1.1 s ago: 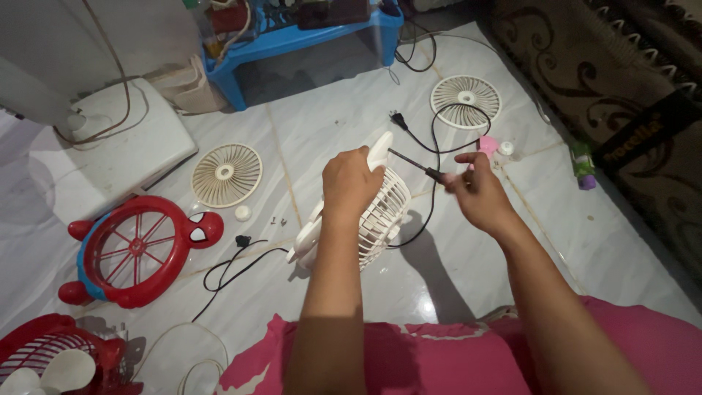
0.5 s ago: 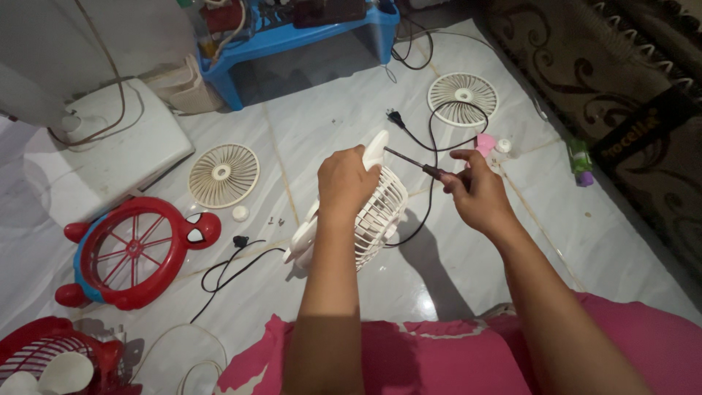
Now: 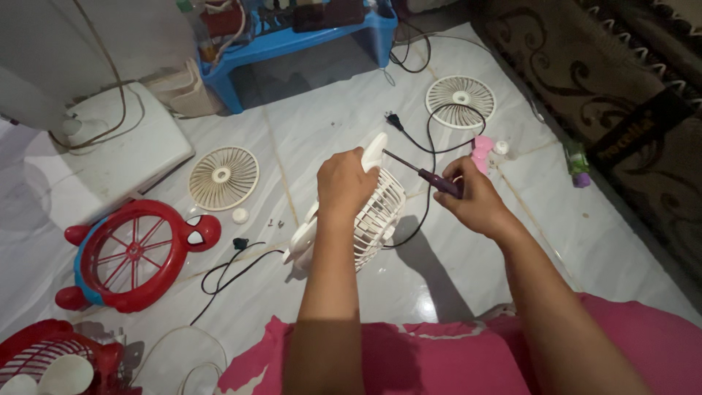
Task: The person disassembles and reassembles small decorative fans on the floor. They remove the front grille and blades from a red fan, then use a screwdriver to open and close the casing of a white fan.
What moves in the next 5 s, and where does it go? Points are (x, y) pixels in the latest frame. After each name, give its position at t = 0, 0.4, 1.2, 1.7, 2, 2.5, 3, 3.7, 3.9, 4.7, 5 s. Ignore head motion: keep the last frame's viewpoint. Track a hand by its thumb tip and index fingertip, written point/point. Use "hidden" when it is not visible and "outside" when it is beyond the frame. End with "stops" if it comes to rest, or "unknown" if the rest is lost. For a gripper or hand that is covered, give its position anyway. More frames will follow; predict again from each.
white plastic fan: (361, 213) (361, 213) (361, 211) (361, 212) (361, 212) (363, 213) (360, 209) (359, 213) (360, 214) (372, 206) (376, 223)
purple-handled screwdriver: (424, 174) (425, 172) (426, 171) (426, 173) (427, 172) (427, 174) (425, 177) (419, 175) (419, 176) (506, 165) (464, 181)
left hand: (376, 169)/(365, 162) (378, 169)/(366, 161) (377, 169)/(366, 163) (381, 169)/(360, 144) (381, 169)/(365, 142) (382, 169)/(366, 147) (379, 168)/(363, 146) (377, 169)/(361, 151) (378, 170)/(362, 150) (379, 192)/(369, 157) (339, 239)/(350, 201)
right hand: (436, 194)/(448, 175) (450, 165)/(447, 168) (452, 169)/(441, 170) (435, 190)/(446, 180) (447, 172)/(447, 182) (441, 192)/(450, 182) (435, 196)/(451, 181) (432, 193)/(444, 183) (435, 186)/(439, 188) (483, 167)/(476, 178) (445, 181)/(438, 174)

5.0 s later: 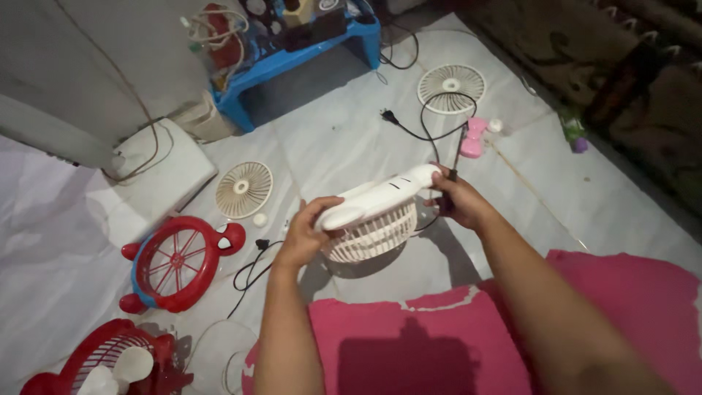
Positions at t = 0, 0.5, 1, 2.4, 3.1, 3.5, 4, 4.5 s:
white plastic fan: (371, 219) (361, 230) (368, 228) (372, 249) (372, 253) stops
purple-handled screwdriver: (453, 172) (424, 161) (417, 167) (488, 151) (385, 176) (393, 168) (419, 205) (416, 198)
left hand: (335, 236)/(341, 201) (301, 233)/(302, 211) (368, 215)/(351, 175) (363, 200)/(357, 203) (367, 202)/(361, 198) (369, 202)/(360, 205) (368, 200)/(360, 196) (374, 202)/(366, 200)
right hand: (433, 174)/(429, 169) (411, 189)/(406, 164) (402, 201)/(394, 175) (494, 160)/(497, 160) (381, 193)/(392, 194) (384, 188)/(399, 184) (433, 218)/(428, 202) (427, 209)/(421, 196)

